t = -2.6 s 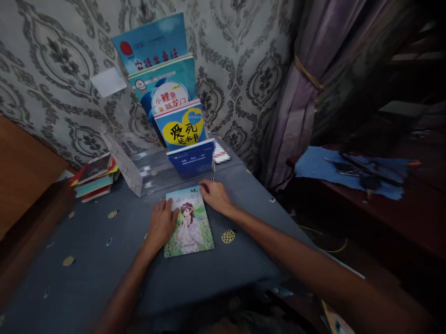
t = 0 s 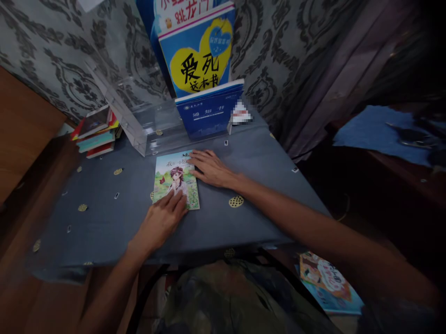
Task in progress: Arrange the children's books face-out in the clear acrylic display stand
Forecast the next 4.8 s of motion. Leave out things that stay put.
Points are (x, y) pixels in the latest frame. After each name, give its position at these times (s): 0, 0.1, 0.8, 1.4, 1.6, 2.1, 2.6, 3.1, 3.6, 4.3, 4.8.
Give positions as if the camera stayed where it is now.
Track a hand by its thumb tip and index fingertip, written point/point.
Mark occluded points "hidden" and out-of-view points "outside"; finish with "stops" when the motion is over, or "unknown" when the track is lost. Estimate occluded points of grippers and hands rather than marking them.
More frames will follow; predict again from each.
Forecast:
light green book with girl on cover: (176, 181) (176, 180) (175, 185) (175, 186) (175, 188) (191, 177) (208, 145) (203, 80) (205, 105) (206, 113) (207, 112)
left hand: (183, 209)/(188, 198) (180, 209)/(188, 200) (179, 203)/(183, 197) (159, 175)/(157, 170) (162, 179)/(161, 175) (177, 168)/(177, 162) (188, 140)/(187, 134) (181, 88)/(178, 76) (183, 112)/(182, 108) (186, 120)/(187, 117) (187, 121)/(188, 119)
right hand: (190, 171)/(184, 163) (189, 175)/(184, 166) (189, 209)/(178, 173) (194, 217)/(179, 175) (190, 196)/(180, 161) (202, 162)/(210, 163) (225, 133)/(229, 134) (232, 65)/(233, 67) (229, 98)/(226, 98) (231, 108)/(223, 107) (232, 109)/(223, 110)

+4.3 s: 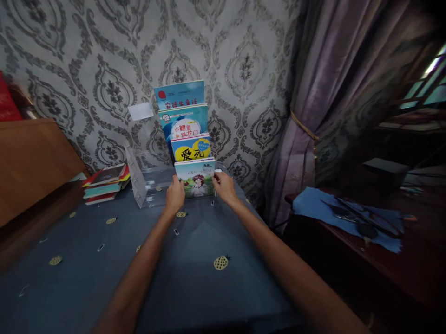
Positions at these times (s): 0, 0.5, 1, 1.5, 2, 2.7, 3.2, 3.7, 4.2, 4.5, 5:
left hand: (181, 182)/(182, 179) (182, 182)/(183, 181) (180, 184)/(182, 183) (181, 186)/(181, 182) (185, 190)/(180, 182) (182, 196)/(175, 185) (128, 173)/(128, 169) (116, 180)/(112, 175) (117, 181)/(114, 177) (114, 184)/(112, 180) (106, 192)/(109, 192)
right hand: (213, 178)/(208, 177) (214, 179)/(209, 179) (214, 183)/(209, 179) stops

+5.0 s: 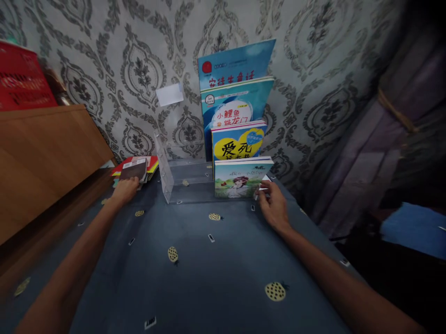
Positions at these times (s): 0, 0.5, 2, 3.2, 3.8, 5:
blue illustrated book with brown back cover: (133, 172) (138, 202) (213, 257) (233, 251) stops
left hand: (134, 185)/(136, 184) (143, 217)/(144, 217) (185, 231)/(186, 226) (202, 220)/(207, 219) (201, 221)/(206, 218) (232, 226)/(247, 222)
right hand: (258, 189)/(258, 183) (259, 191)/(256, 182) (219, 232)/(218, 238) (214, 238)/(206, 220) (225, 225)/(223, 212) (238, 208)/(229, 205)

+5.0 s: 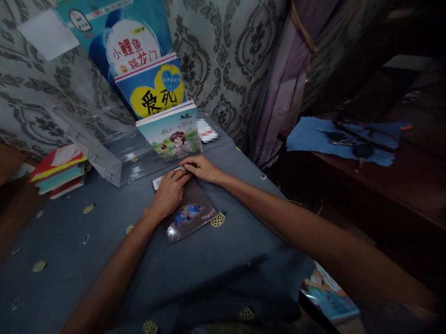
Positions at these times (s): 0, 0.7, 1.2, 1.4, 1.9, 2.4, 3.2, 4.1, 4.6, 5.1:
blue illustrated book with brown back cover: (183, 204) (182, 200) (182, 195) (183, 195) (182, 195) (182, 195) (170, 226) (171, 264) (152, 230) (164, 195)
left hand: (181, 184)/(194, 175) (210, 217)/(204, 190) (207, 215)/(208, 193) (206, 214)/(209, 195) (206, 216)/(211, 199) (208, 217)/(212, 204) (190, 260)/(179, 228) (162, 288)/(177, 267) (131, 249)/(126, 224) (137, 182)/(138, 182)
right hand: (185, 166)/(176, 166) (185, 169)/(176, 170) (185, 165)/(178, 164) (186, 163)/(178, 164) (186, 166)/(178, 165) (184, 171)/(177, 168) (207, 235)/(204, 219) (206, 292)/(198, 276) (183, 219)/(183, 213) (187, 180)/(187, 178)

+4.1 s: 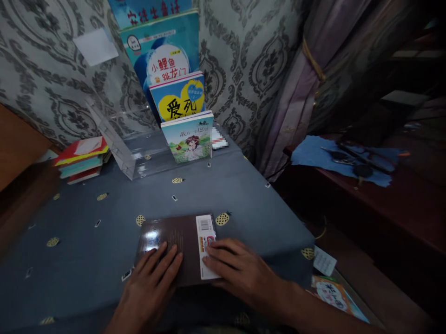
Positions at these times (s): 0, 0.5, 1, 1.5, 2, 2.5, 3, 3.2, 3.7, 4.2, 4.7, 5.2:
blue illustrated book with brown back cover: (178, 250) (167, 215) (175, 190) (180, 190) (176, 191) (176, 193) (179, 192) (185, 198) (184, 198) (186, 189) (188, 190) (189, 193)
left hand: (168, 272)/(182, 255) (148, 229)/(144, 207) (153, 175)/(153, 176) (170, 184)/(174, 181) (178, 185)/(181, 178) (160, 185)/(161, 186) (169, 214)/(168, 184) (164, 201)/(172, 188) (169, 189)/(175, 182) (170, 181)/(174, 176) (168, 179)/(171, 171) (169, 177)/(172, 172)
right hand: (209, 277)/(203, 263) (196, 207)/(195, 204) (197, 179)/(197, 178) (197, 180)/(194, 179) (184, 185)/(178, 179) (184, 184)/(182, 174) (187, 185)/(186, 176) (200, 195)/(202, 192) (201, 221)/(196, 197) (197, 207)/(196, 190) (169, 181)/(166, 172) (174, 178)/(172, 171)

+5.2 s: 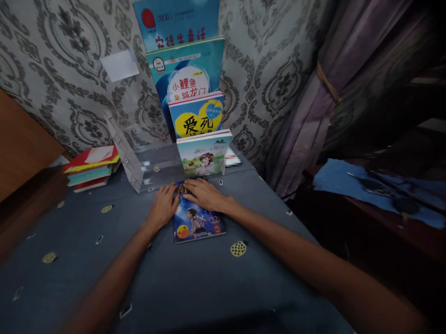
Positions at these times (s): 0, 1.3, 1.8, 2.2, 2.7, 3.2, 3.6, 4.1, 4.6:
left hand: (178, 193)/(180, 188) (211, 207)/(214, 197) (216, 228)/(223, 220) (214, 242)/(227, 234) (172, 256)/(186, 241) (180, 220)/(179, 216) (183, 210)/(181, 197) (176, 204)/(169, 194) (179, 206)/(170, 194)
right hand: (183, 195)/(181, 187) (206, 184)/(198, 182) (204, 186)/(198, 184) (204, 187)/(197, 184) (204, 187)/(197, 184) (200, 201)/(199, 190) (200, 208)/(198, 194) (200, 208)/(198, 194) (203, 204)/(197, 192)

